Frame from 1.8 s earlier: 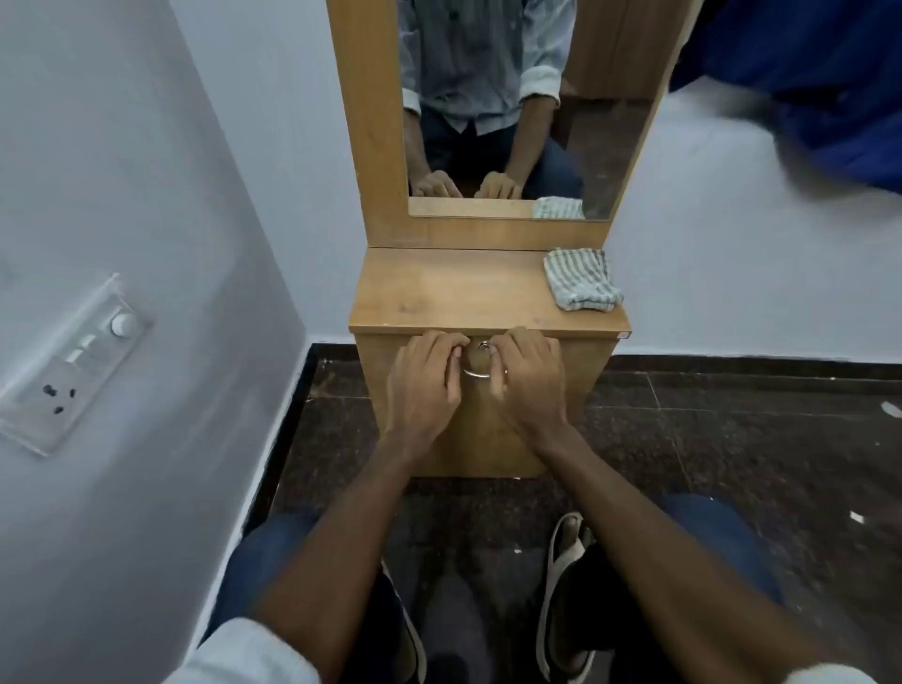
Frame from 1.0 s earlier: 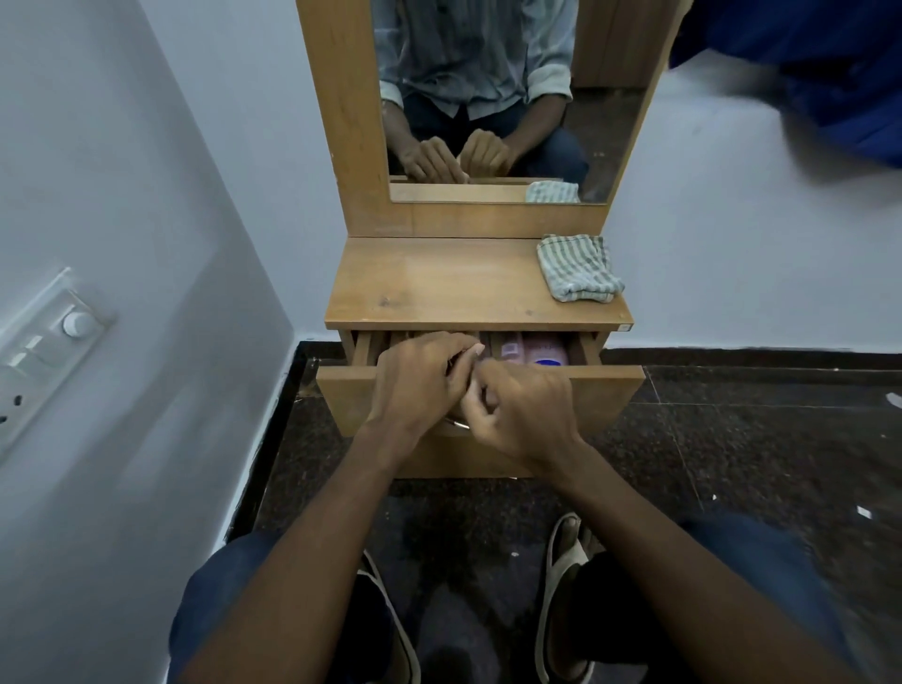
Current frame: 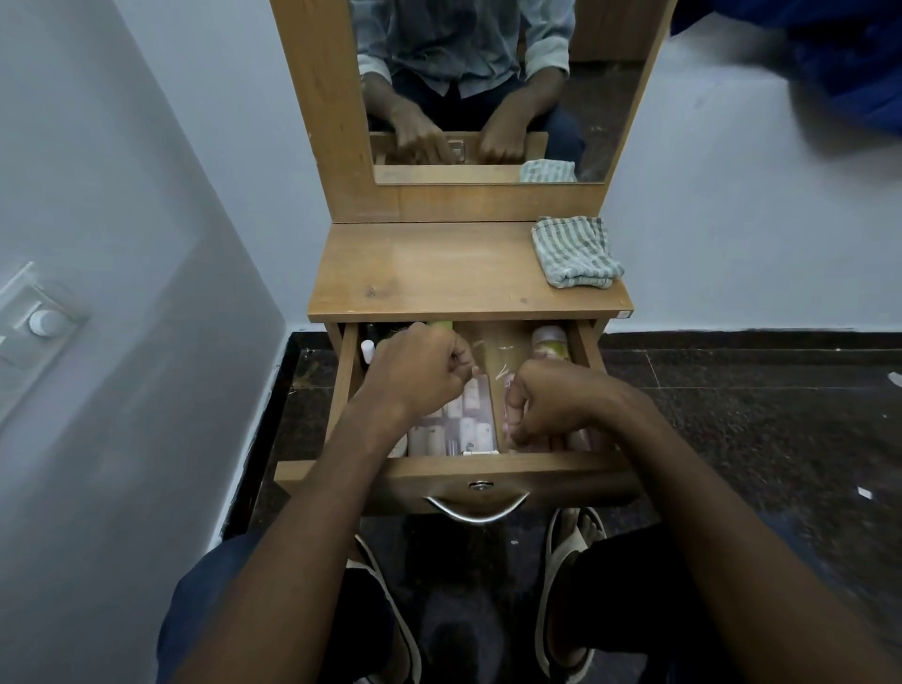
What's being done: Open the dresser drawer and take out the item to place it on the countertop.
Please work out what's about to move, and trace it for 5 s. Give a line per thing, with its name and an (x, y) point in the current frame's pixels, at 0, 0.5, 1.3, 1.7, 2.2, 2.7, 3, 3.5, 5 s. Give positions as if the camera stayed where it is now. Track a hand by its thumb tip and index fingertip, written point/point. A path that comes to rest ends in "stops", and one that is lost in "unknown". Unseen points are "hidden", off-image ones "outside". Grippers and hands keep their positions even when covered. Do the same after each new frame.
wooden drawer with metal handle: (481, 451) (486, 480) (484, 462) stops
clear plastic box of false nails: (455, 419) (455, 419) (455, 419) (455, 459) (469, 369) (471, 282) (476, 256) (494, 241) (500, 248)
left hand: (468, 363)/(466, 374) (476, 386)/(482, 389) (446, 439)/(464, 396) (458, 429)/(463, 406) (469, 327)/(438, 311) (482, 322)/(456, 267) (465, 291)/(456, 247) (478, 269)/(482, 233) (517, 429)/(497, 403)
right hand: (515, 442)/(522, 437) (523, 459)/(532, 466) (501, 400)/(495, 398) (478, 431)/(476, 420) (501, 326)/(496, 343) (509, 287)/(524, 284) (498, 275)/(519, 258) (529, 273)/(532, 262) (543, 399)/(520, 390)

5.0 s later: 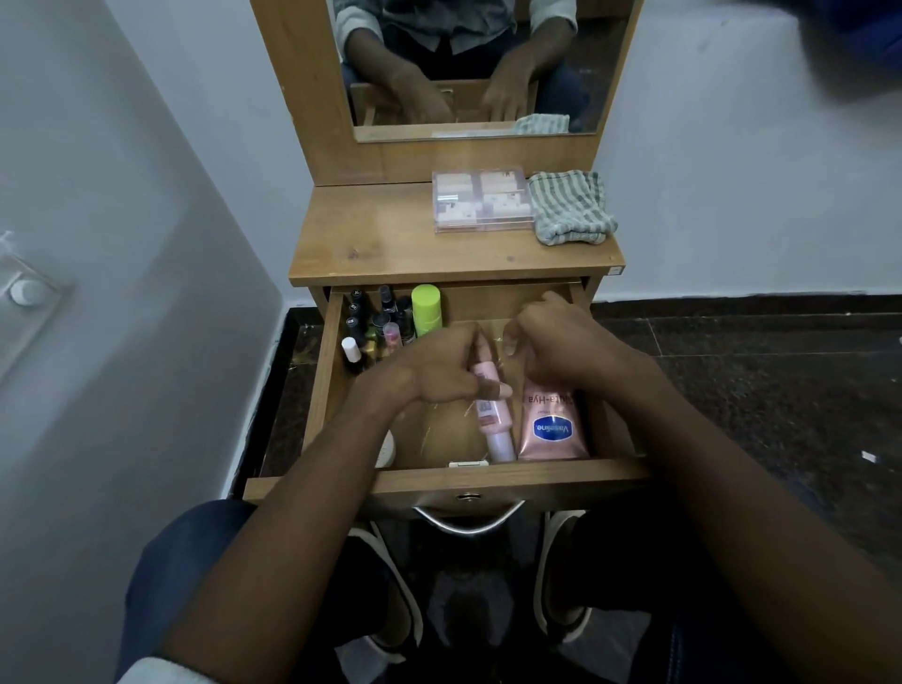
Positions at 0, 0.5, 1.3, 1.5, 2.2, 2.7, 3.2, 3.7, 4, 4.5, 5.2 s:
pink bottle with white cap: (490, 405) (457, 284) (401, 166) (412, 154) (414, 143) stops
pink Vaseline lotion tube: (550, 406) (550, 406) (550, 406) (550, 406) (550, 406) (550, 406) (552, 406) (462, 338) (455, 236) (456, 218) (353, 219)
left hand: (505, 390)/(486, 365) (422, 251)/(424, 256) (410, 197)/(403, 184) (422, 193)/(412, 181) (413, 194)/(401, 183) (532, 362)/(516, 358) (551, 391)/(539, 391) (459, 311)/(448, 309) (428, 208)/(415, 187) (391, 231)/(390, 210) (340, 199)/(310, 201)
right hand: (532, 360)/(510, 351) (465, 276)/(474, 273) (393, 167)/(403, 120) (424, 178)/(412, 142) (445, 180)/(445, 176) (543, 336)/(535, 350) (524, 343)/(520, 343) (482, 359)/(466, 321) (471, 294)/(474, 244) (485, 246)/(497, 191) (414, 242)/(391, 195)

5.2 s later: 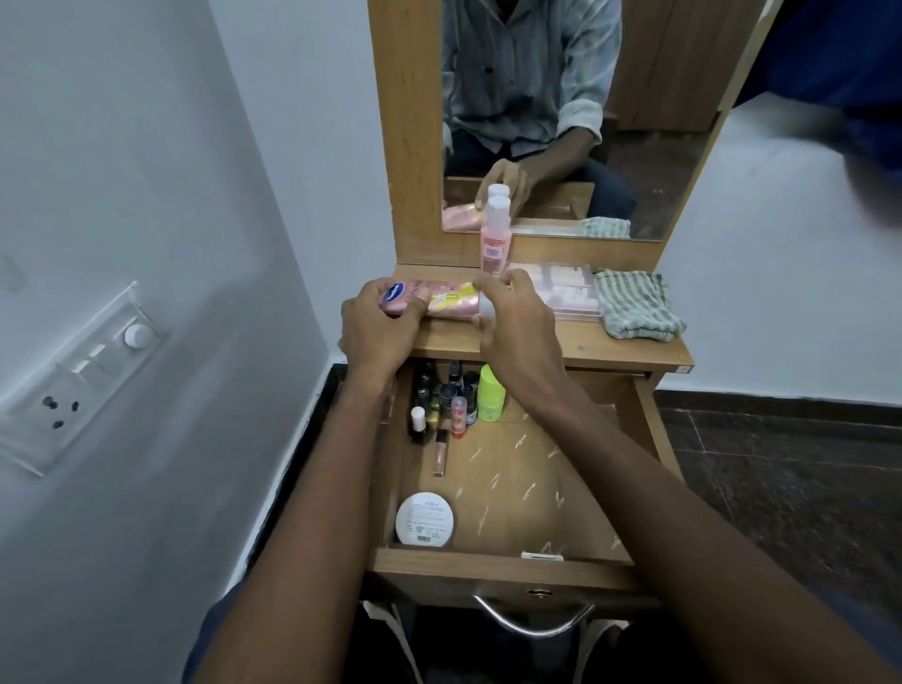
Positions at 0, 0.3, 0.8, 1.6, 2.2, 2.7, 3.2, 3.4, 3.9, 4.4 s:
pink Vaseline lotion tube: (438, 299) (423, 292) (418, 281) (420, 269) stops
round white cream jar: (424, 520) (424, 520) (424, 520) (424, 520) (424, 520) (424, 520) (444, 522) (479, 430) (490, 324) (479, 305)
left hand: (431, 281)/(398, 278) (405, 286)/(375, 275) (390, 304)/(389, 268) (417, 304)/(420, 262) (435, 341)/(446, 331) (458, 369)/(464, 377) (472, 392)/(472, 405) (463, 361)/(467, 369) (483, 336)/(483, 311) (465, 331)/(465, 302)
right hand: (490, 323)/(475, 280) (480, 314)/(470, 272) (481, 305)/(468, 285) (463, 296)/(465, 276) (480, 362)/(476, 357) (433, 508)/(436, 491) (447, 527)/(456, 492) (484, 428)/(496, 412) (513, 322)/(514, 325) (496, 316)/(500, 290)

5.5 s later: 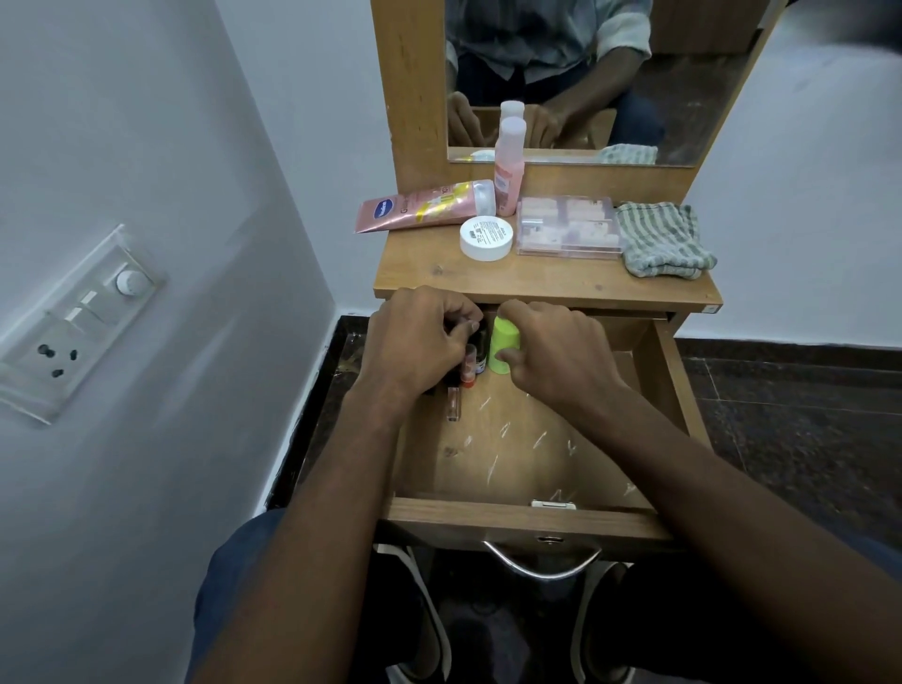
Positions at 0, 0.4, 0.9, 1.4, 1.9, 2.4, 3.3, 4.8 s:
lime green cylindrical bottle: (503, 346) (506, 356) (485, 274) (450, 230) (442, 209) stops
dark nail polish with white cap: (425, 373) (425, 373) (425, 373) (425, 373) (425, 373) (425, 373) (424, 372) (525, 257)
pink and red lip balm tube: (468, 367) (468, 367) (468, 367) (468, 367) (468, 367) (468, 367) (470, 370) (568, 257)
left hand: (469, 319)/(479, 312) (476, 310)/(485, 306) (473, 254)/(480, 251) (459, 259)/(442, 224) (433, 248)/(436, 238) (425, 253)/(429, 240) (430, 378)/(432, 355) (527, 225)/(528, 207)
right hand: (491, 351)/(501, 309) (490, 351)/(513, 324) (467, 254)/(493, 236) (446, 235)/(456, 198) (453, 232)/(449, 174) (481, 249)/(476, 235) (473, 376)/(476, 371) (562, 245)/(571, 208)

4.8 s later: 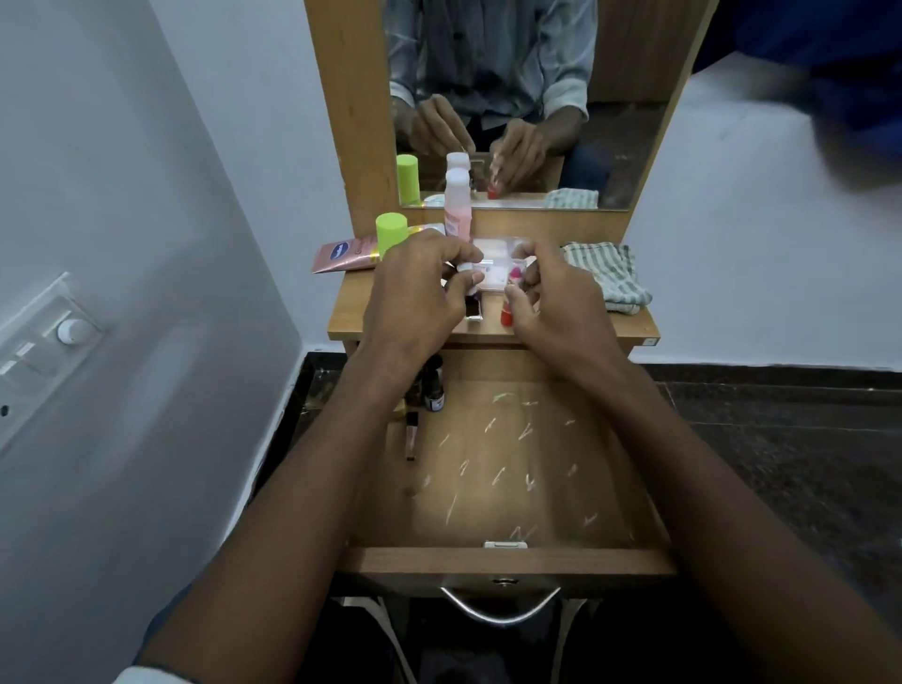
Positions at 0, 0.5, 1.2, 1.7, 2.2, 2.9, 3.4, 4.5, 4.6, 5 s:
dark nail polish with white cap: (472, 299) (473, 283) stops
pink and red lip balm tube: (510, 299) (490, 285) stops
gold glitter nail polish with black cap: hidden hidden hidden hidden hidden hidden (421, 349) (360, 278) stops
blue-labelled nail polish with black cap: (434, 391) (434, 391) (434, 391) (434, 391) (430, 386) (449, 414) (459, 346) (383, 282) stops
left hand: (473, 269)/(473, 252) (468, 297)/(471, 246) (439, 314)/(441, 288) (406, 401)/(415, 399) (414, 387)/(409, 389) (417, 386)/(403, 376) (428, 343)/(408, 339) (375, 297)/(356, 277) (374, 293)/(356, 278) (374, 287)/(358, 266)
right hand: (507, 287)/(513, 253) (497, 300)/(496, 255) (480, 354)/(492, 336) (434, 400)/(447, 362) (430, 395)/(437, 365) (452, 408)/(448, 385) (462, 342)/(465, 307) (381, 299)/(399, 263) stops

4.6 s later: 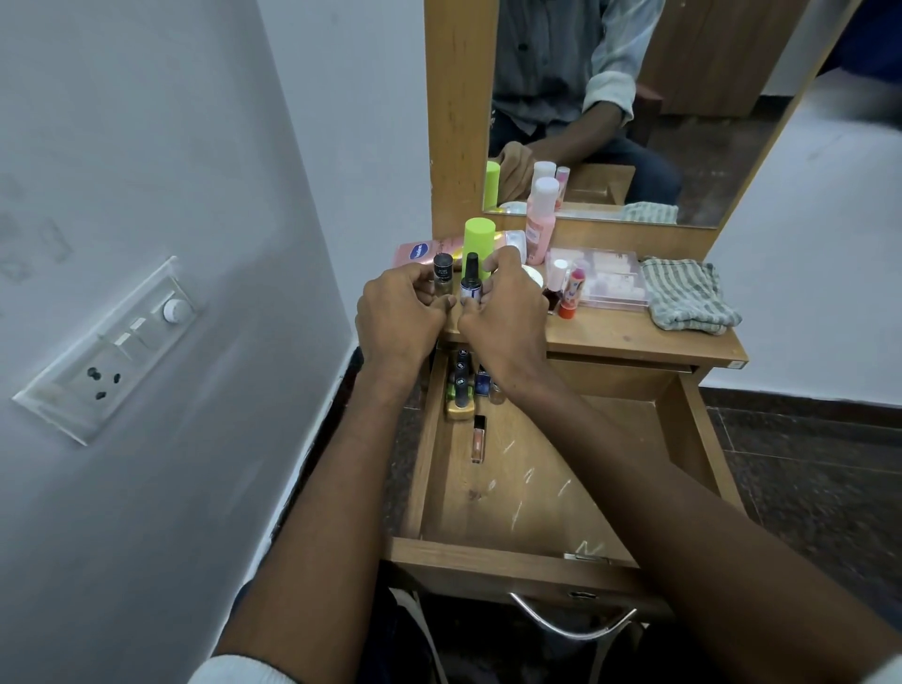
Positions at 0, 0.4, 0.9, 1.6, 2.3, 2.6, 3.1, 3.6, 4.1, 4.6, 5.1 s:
mustard yellow nail polish with dark cap: (461, 398) (461, 398) (461, 398) (461, 398) (464, 408) (475, 375) (458, 306) (461, 298) (457, 293) stops
slim lip gloss with black cap: (478, 439) (478, 439) (478, 439) (487, 441) (500, 407) (507, 400) (506, 301) (496, 296) (493, 285) stops
left hand: (456, 294)/(439, 277) (456, 288)/(441, 266) (449, 319)/(446, 315) (485, 379)/(499, 363) (474, 406)/(485, 379) (476, 341)/(491, 334) (444, 283)/(473, 256) (467, 323)/(454, 259) (462, 314)/(433, 268) (465, 320)/(426, 271) (473, 368)/(466, 363)
right hand: (461, 301)/(484, 268) (456, 298)/(481, 269) (496, 374)/(494, 372) (483, 459)/(480, 446) (503, 414)/(499, 394) (510, 391)/(496, 378) (511, 289)/(508, 275) (492, 316)/(502, 269) (488, 304)/(496, 259) (489, 312)/(501, 254) (500, 376)/(495, 369)

